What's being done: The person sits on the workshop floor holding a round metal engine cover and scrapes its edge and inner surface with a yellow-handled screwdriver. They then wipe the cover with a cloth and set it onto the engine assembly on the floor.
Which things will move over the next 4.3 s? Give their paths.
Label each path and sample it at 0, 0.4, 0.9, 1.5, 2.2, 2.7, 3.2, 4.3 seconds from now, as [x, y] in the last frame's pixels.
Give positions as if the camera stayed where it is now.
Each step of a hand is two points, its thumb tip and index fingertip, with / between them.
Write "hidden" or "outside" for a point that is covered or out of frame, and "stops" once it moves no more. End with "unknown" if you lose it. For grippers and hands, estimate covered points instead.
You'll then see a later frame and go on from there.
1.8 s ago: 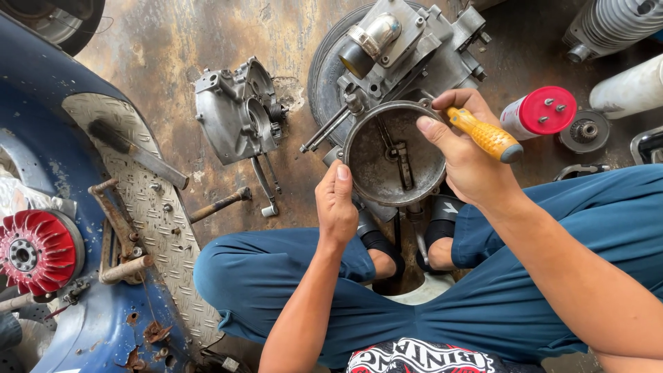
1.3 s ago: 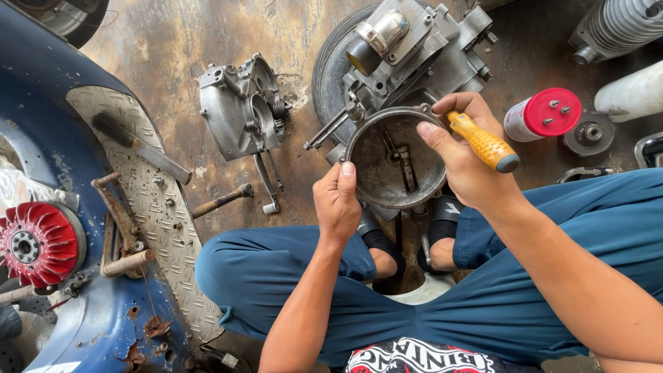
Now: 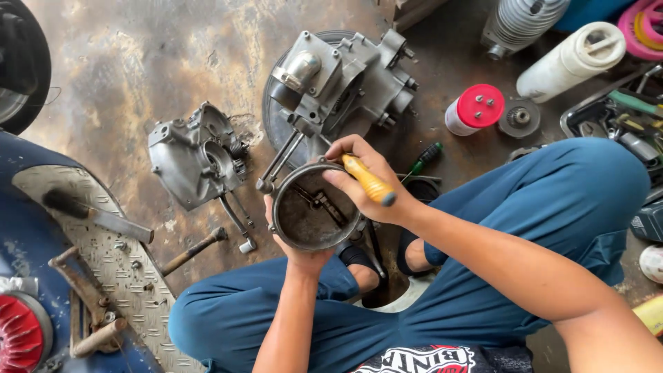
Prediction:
round metal engine cover: [316, 207] [328, 203] [308, 187] [300, 196] [311, 202] [438, 238] [613, 140] [621, 87]
yellow-handled screwdriver: [364, 177] [378, 163] [481, 86] [423, 98] [398, 103] [616, 190] [567, 194] [491, 194]
left hand: [267, 198]/[307, 179] [270, 201]/[320, 173] [258, 186]/[308, 151] [255, 192]/[294, 165] [253, 195]/[304, 158] [400, 256]/[460, 120] outside/[637, 58] [651, 51]/[615, 70]
right hand: [327, 173]/[330, 152] [341, 155]/[352, 137] [427, 84]/[416, 87] [418, 94]/[428, 97] [384, 98]/[376, 67] [580, 238]/[585, 174] [507, 191]/[503, 182] [455, 211]/[460, 206]

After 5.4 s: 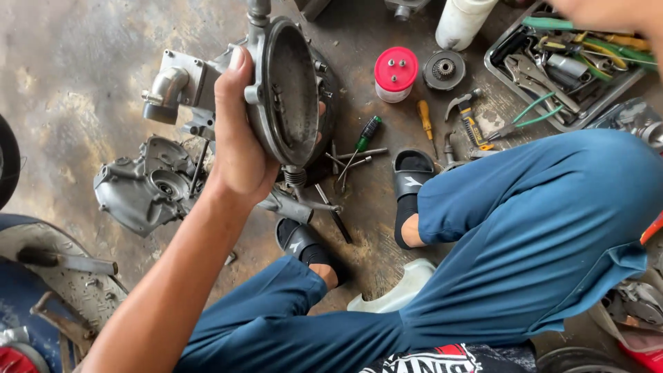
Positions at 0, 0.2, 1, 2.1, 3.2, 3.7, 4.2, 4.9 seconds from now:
round metal engine cover: [288, 95] [268, 120] [294, 146] [278, 159] [275, 156] [264, 161] [291, 158] [299, 131]
left hand: [234, 60]/[304, 63] [206, 95]/[287, 82] [249, 131]/[273, 100] [205, 129]/[290, 116] [209, 139]/[299, 116] [202, 150]/[275, 113] [217, 138]/[298, 112] [276, 148]/[267, 123]

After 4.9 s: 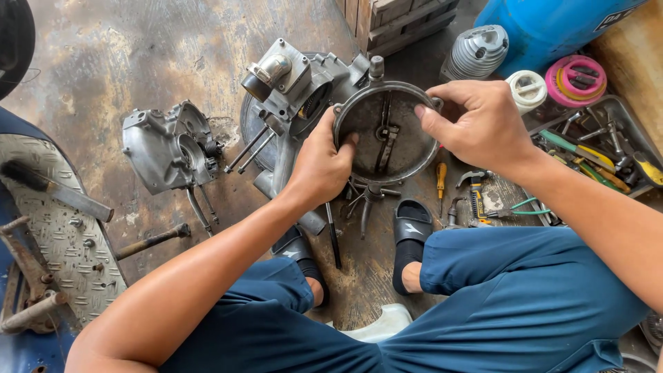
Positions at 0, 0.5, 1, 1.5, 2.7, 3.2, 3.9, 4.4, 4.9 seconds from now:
round metal engine cover: [386, 134] [390, 145] [394, 155] [389, 169] [391, 183] [389, 183] [392, 169] [399, 157] [392, 176]
left hand: [357, 139]/[358, 117] [363, 142]/[354, 111] [368, 138]/[360, 137] [357, 141]/[354, 127] [354, 158]/[371, 145] [352, 159]/[370, 134] [366, 171]/[375, 133] [371, 163]/[379, 128] [372, 176]/[386, 137]
right hand: [420, 108]/[421, 104] [423, 128]/[420, 92] [426, 131]/[416, 110] [420, 145]/[409, 132] [423, 148]/[405, 141] [425, 154]/[400, 127] [414, 155]/[398, 131] [417, 133]/[405, 117] [401, 144]/[395, 131]

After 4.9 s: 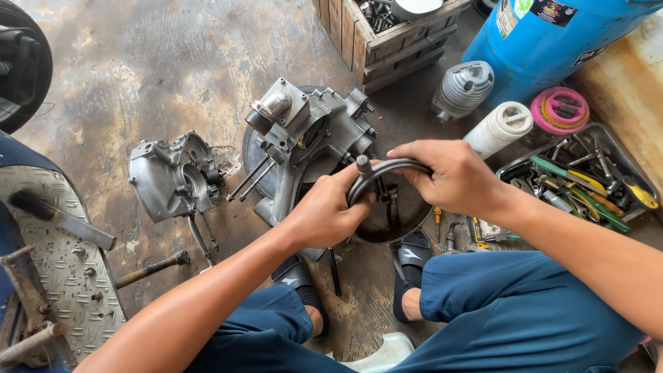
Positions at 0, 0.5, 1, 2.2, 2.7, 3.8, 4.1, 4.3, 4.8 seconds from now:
round metal engine cover: [388, 199] [376, 186] [377, 191] [349, 145] [329, 135] [439, 128] [509, 119] [521, 119] [508, 137]
left hand: [369, 199]/[383, 161] [350, 181]/[369, 162] [355, 190]/[367, 177] [296, 141]/[361, 132] [273, 130]/[346, 115] [442, 106]/[437, 117] [527, 98]/[503, 109] [534, 94]/[513, 112] [509, 111]/[505, 134]
right hand: [397, 168]/[391, 155] [415, 170]/[406, 119] [389, 165]/[389, 130] [388, 137]/[385, 137] [436, 104]/[417, 104] [447, 191]/[437, 181] [432, 226]/[423, 218] [427, 250]/[418, 243] [422, 262]/[413, 255]

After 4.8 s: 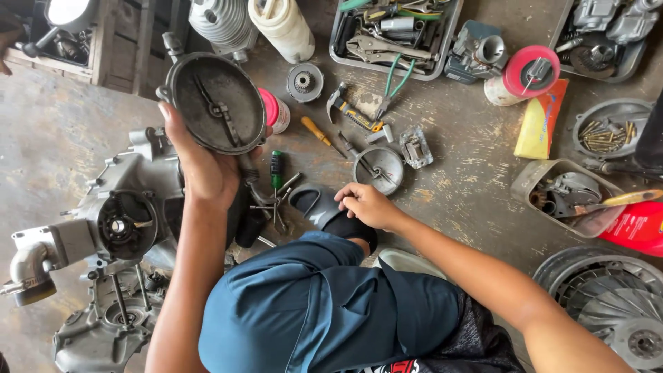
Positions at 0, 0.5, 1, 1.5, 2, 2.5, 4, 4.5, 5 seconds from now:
round metal engine cover: [215, 105] [218, 113] [237, 136] [271, 155] [251, 159] [162, 181] outside outside outside
left hand: [156, 110]/[227, 90] [150, 112]/[234, 103] [185, 124]/[253, 133] [237, 134]/[272, 157] [200, 156]/[257, 153] [86, 194]/[161, 161] outside outside outside
right hand: [347, 203]/[338, 203] [345, 203]/[336, 202] [337, 182]/[330, 183] [341, 162]/[332, 165] [331, 155]/[322, 152] [278, 138]/[268, 135] outside unknown

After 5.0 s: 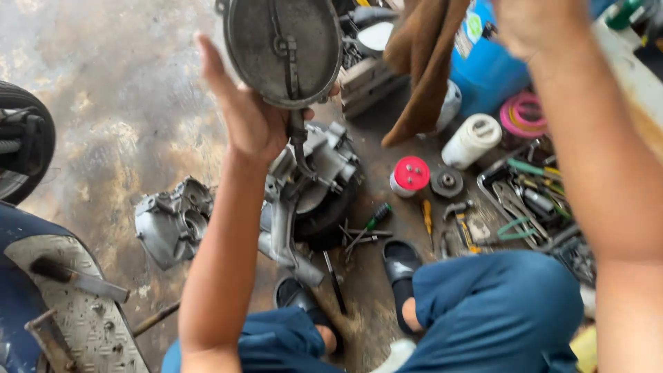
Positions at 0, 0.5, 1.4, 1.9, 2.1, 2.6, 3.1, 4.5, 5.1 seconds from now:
round metal engine cover: [282, 44] [315, 194] [326, 224] [329, 224] [332, 224] [329, 221] [333, 220] [332, 236] [348, 234]
brown cloth: [349, 87] [382, 189] [333, 216] [334, 209] [334, 198] [341, 220] [350, 229] [333, 207] [345, 211]
left hand: [205, 58]/[301, 21] [262, 203]/[324, 169] [283, 215]/[330, 198] [287, 210]/[332, 197] [288, 209]/[331, 196] [298, 222]/[321, 198] [291, 222]/[320, 196] [288, 231]/[320, 210] [310, 223]/[344, 208]

